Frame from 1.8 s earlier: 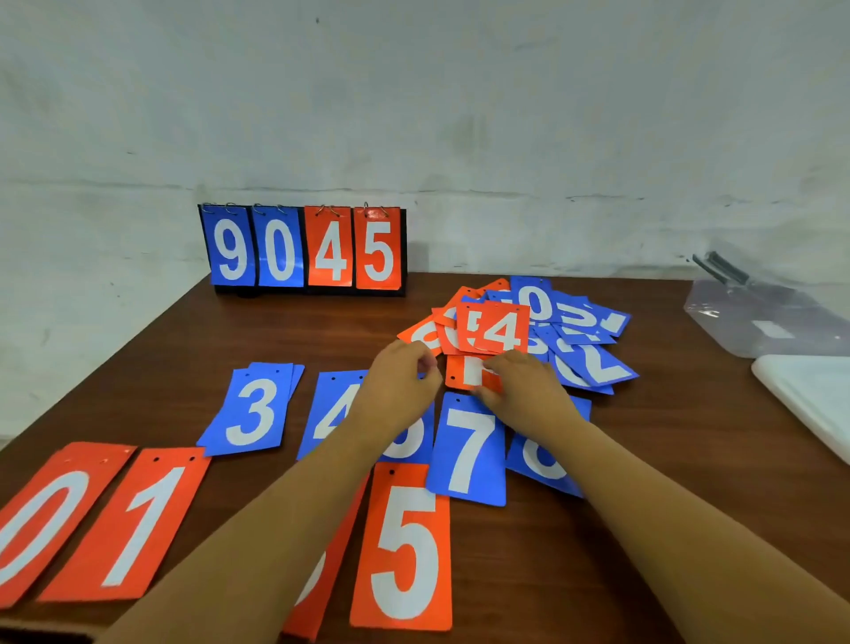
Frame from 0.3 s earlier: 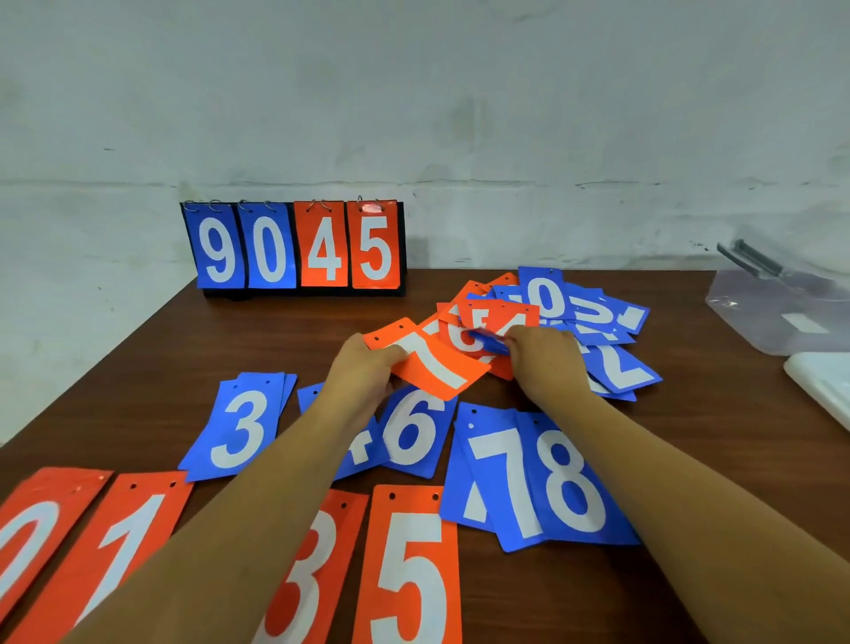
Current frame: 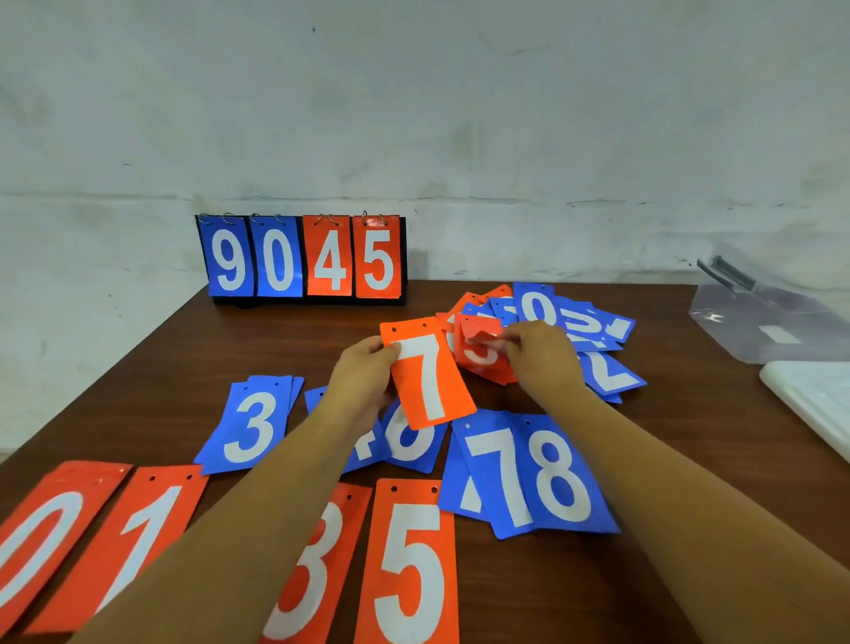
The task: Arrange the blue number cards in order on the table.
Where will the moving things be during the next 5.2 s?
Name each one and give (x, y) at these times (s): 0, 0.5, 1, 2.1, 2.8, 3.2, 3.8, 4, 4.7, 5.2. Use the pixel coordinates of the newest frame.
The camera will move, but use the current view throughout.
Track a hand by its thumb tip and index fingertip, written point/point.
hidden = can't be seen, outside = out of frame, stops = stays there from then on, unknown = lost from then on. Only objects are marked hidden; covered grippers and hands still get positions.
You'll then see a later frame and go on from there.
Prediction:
orange 7 card: (425, 373) (400, 408) (303, 523) outside (227, 634) (372, 642) outside outside (717, 620) (717, 620)
orange 4 card: (483, 329) (431, 396) (373, 515) (425, 555) (371, 587) stops
blue 2 card: (610, 373) (610, 373) (610, 373) (610, 373) (610, 373) (610, 373) (610, 373) (610, 373) (609, 377) (591, 338)
left hand: (396, 343)/(394, 336) (390, 378)/(409, 376) (355, 508)/(346, 467) (258, 587)/(270, 547) (218, 556)/(225, 532) (360, 549)/(358, 512) (594, 593)/(593, 525) (595, 546)/(591, 488) (569, 412)/(562, 380) (576, 327)/(570, 362)
right hand: (503, 336)/(500, 336) (452, 447)/(439, 426) (399, 504)/(419, 471) (465, 539)/(458, 554) (397, 566)/(428, 535) (421, 553)/(420, 555) (731, 592)/(734, 573) (736, 593)/(758, 575) (612, 401)/(627, 360) (614, 358)/(603, 343)

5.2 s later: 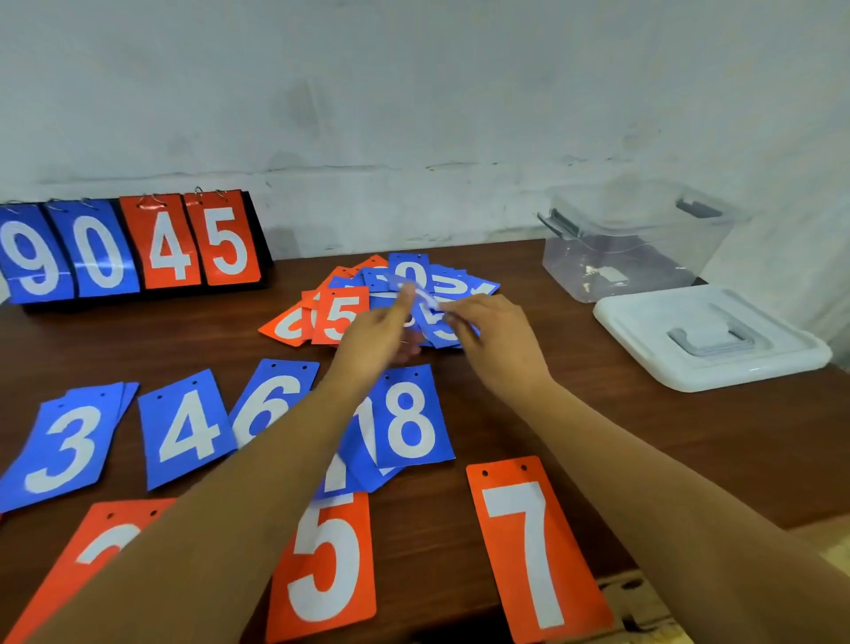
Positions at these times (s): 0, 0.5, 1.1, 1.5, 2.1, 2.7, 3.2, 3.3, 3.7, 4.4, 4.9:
blue 2 card: (422, 297) (341, 337) (286, 349) (208, 415) (63, 450) outside outside stops
blue 5 card: (445, 332) (442, 326) (337, 352) (283, 432) (304, 404) (151, 409) (75, 437) (85, 442) outside outside (158, 419)
blue 4 card: (186, 429) (186, 429) (186, 429) (186, 429) (186, 429) (186, 429) (186, 429) (186, 429) (186, 429) (172, 407) (238, 397)
left hand: (410, 288)/(416, 323) (330, 329)/(326, 328) (290, 345)/(303, 339) (260, 432)/(245, 408) (50, 449)/(45, 449) outside outside/(30, 424) outside/(39, 427) outside outside (101, 418)/(106, 395)
right hand: (449, 313)/(443, 301) (442, 342)/(446, 340) (367, 386)/(360, 378) (295, 410)/(335, 385) (304, 385)/(315, 387) (154, 387)/(155, 388) (78, 415)/(85, 417) (92, 421)/(100, 426) (217, 412)/(202, 429) (181, 449)/(184, 432) (218, 445)/(232, 412)

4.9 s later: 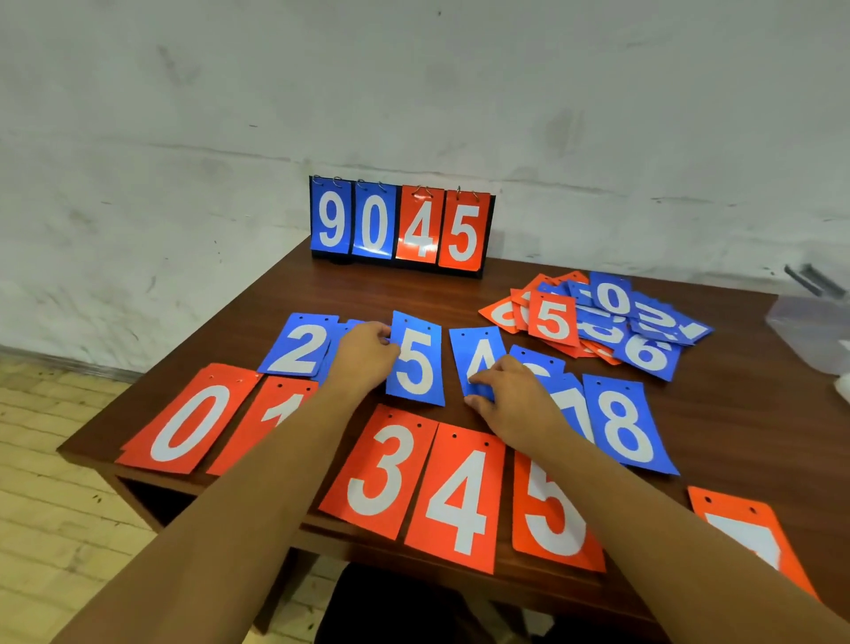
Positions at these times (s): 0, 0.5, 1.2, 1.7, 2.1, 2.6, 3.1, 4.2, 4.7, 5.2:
blue 5 card: (416, 359) (430, 369) (442, 327) (527, 363) (521, 357) (482, 382) (485, 377) (498, 378) stops
blue 4 card: (479, 360) (483, 368) (483, 368) (471, 355) (442, 370) (430, 367) (423, 368) stops
blue 6 card: (537, 367) (538, 369) (540, 402) hidden hidden hidden (573, 380) stops
blue 7 card: (568, 405) (568, 405) (568, 405) (568, 405) (568, 405) (568, 405) (590, 413) (663, 418) (687, 422) (663, 415)
blue 8 card: (626, 422) (626, 422) (626, 422) (626, 422) (626, 422) (626, 422) (689, 426) (715, 428) (736, 424) (742, 432)
left hand: (387, 345)/(386, 330) (443, 379)/(429, 348) (419, 319)/(422, 298) (477, 369)/(469, 354) (411, 378)/(433, 357) (403, 367)/(425, 345) (501, 398)/(507, 373) (619, 418)/(628, 399) (643, 436)/(648, 412) (640, 428)/(634, 401)
right hand: (464, 392)/(470, 370) (499, 391)/(499, 370) (523, 356)/(526, 347) (543, 356)/(542, 360) (539, 344)/(541, 358) (505, 362)/(523, 356) (571, 396)/(573, 367) (683, 411)/(680, 386) (716, 426)/(718, 400) (655, 416)/(643, 400)

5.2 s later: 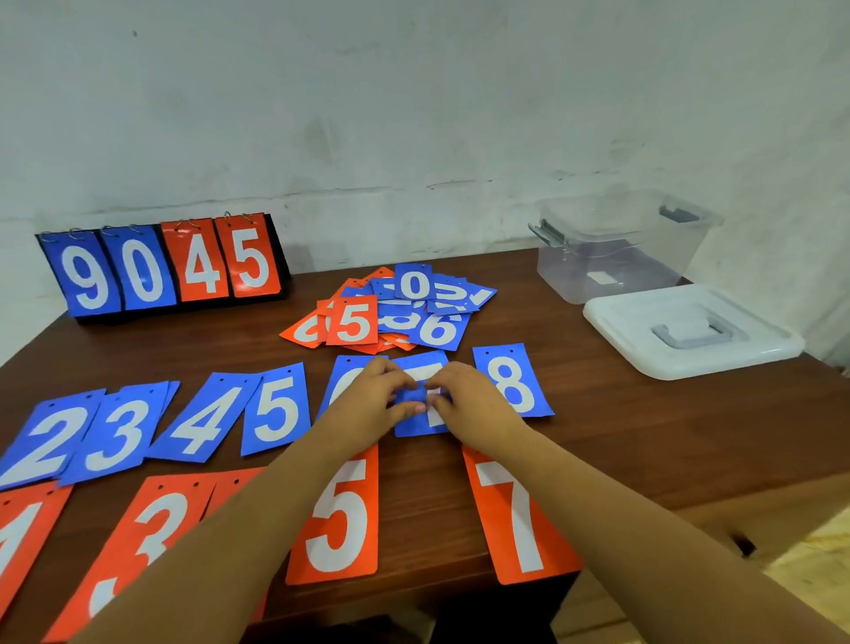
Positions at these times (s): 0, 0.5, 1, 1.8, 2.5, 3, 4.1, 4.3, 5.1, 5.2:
blue 6 card: (440, 331) (435, 331) (393, 329) (279, 345) (243, 357) (256, 427) (342, 428) (361, 390) (350, 408) (350, 408)
orange 5 card: (352, 321) (352, 321) (352, 321) (349, 317) (288, 384) (345, 453) (344, 506) stops
left hand: (422, 405)/(419, 381) (428, 396)/(431, 366) (376, 309)/(386, 325) (255, 349)/(257, 349) (252, 392)/(251, 370) (233, 450)/(212, 431) (266, 487)/(257, 465) (267, 456)/(273, 441) (293, 370)/(298, 352) (314, 352)/(320, 337)
right hand: (431, 390)/(424, 378) (433, 352)/(438, 331) (415, 346)/(412, 338) (360, 320)/(364, 320) (316, 438)/(301, 418) (383, 432)/(386, 441) (358, 421)/(372, 414) (376, 382)/(385, 390) (379, 345)/(390, 334) (385, 336)/(394, 322)

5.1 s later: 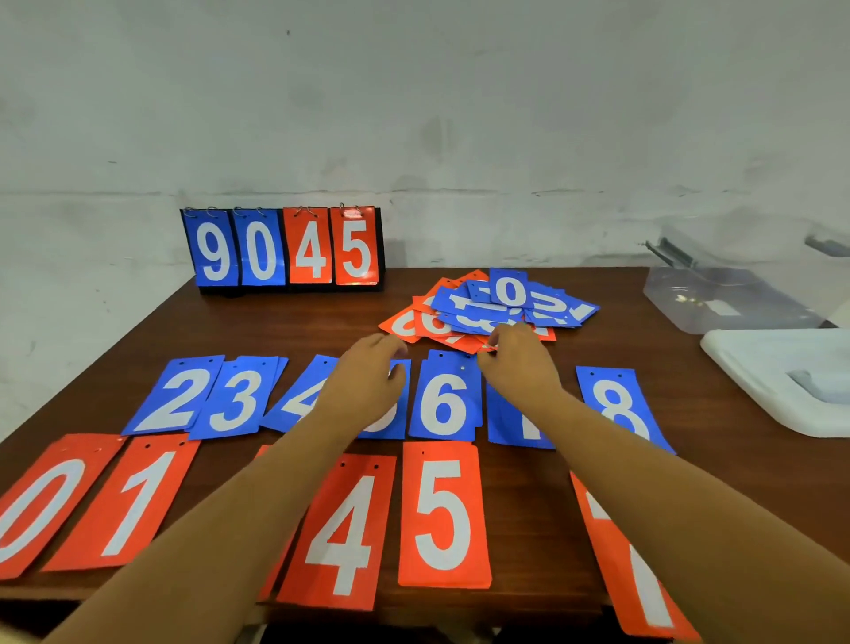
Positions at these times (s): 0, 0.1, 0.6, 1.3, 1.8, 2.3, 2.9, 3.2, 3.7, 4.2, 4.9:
blue 9 card: hidden hidden (466, 323) (441, 298) (418, 299) (419, 328) (431, 311) (425, 320) (399, 336) (388, 366) (551, 368)
blue 8 card: (475, 323) (475, 323) (485, 322) (496, 289) (473, 320) (488, 393) (461, 366) (461, 390) (444, 357) (323, 374) (395, 369)
left hand: (400, 364)/(404, 346) (419, 348)/(424, 334) (461, 322)/(463, 320) (420, 291)/(414, 292) (400, 332)/(400, 322) (408, 376)/(403, 366) (428, 375)/(422, 364) (414, 375)/(403, 367) (401, 387)/(405, 375) (302, 406)/(308, 400) (365, 388)/(369, 380)
right hand: (483, 350)/(493, 340) (488, 342)/(497, 328) (494, 326)/(496, 329) (537, 291)/(534, 290) (520, 323)/(512, 312) (503, 352)/(525, 319) (501, 370)/(533, 354) (480, 380)/(490, 348) (447, 375)/(471, 389) (395, 372)/(386, 382) (584, 363)/(574, 371)

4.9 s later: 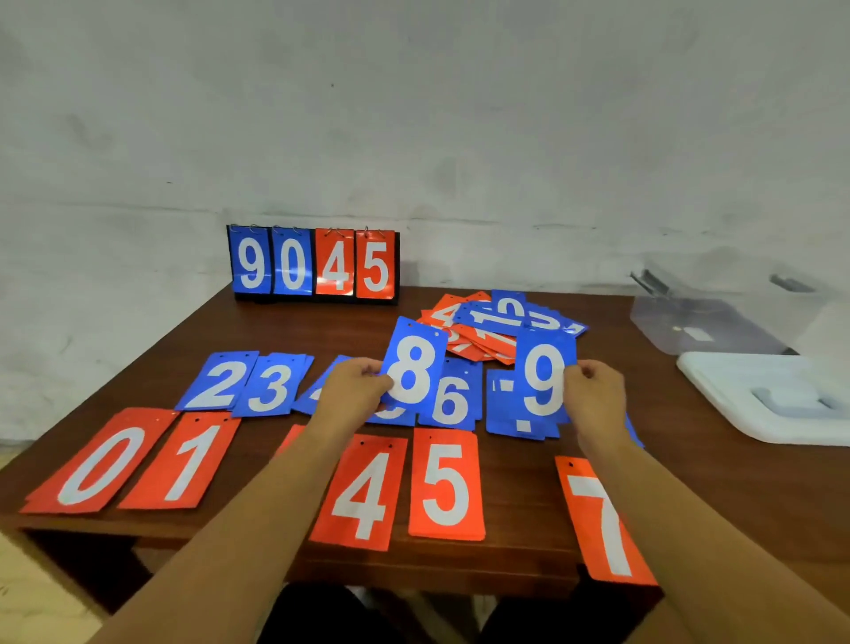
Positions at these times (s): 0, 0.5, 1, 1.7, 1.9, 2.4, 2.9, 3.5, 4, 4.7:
blue 9 card: (545, 376) (613, 395) (643, 414) (635, 422) (630, 422) (664, 415) stops
blue 8 card: (412, 365) (525, 376) (599, 399) (604, 411) (597, 413) stops
blue 1 card: (491, 317) (491, 317) (491, 317) (491, 317) (491, 317) (504, 319) (509, 321) (472, 310) (462, 307) (432, 331)
blue 0 card: (543, 320) (543, 320) (543, 320) (543, 320) (543, 320) (543, 320) (541, 326) (523, 320) (540, 314) (475, 384)
left hand: (386, 379)/(390, 373) (515, 397)/(501, 377) (600, 414)/(588, 395) (603, 418)/(594, 395) (598, 399)/(591, 383) (512, 328)/(500, 308) (503, 320)/(491, 326) (474, 307)/(471, 311) (450, 330)/(454, 315) (436, 374)/(438, 362)
right hand: (571, 368)/(563, 375) (652, 386)/(644, 387) (690, 409)/(679, 410) (676, 412)/(678, 404) (663, 376)/(662, 374) (555, 336)/(560, 323) (539, 334)/(542, 336) (546, 326)/(553, 331) (560, 319)/(556, 312) (470, 421)/(471, 395)

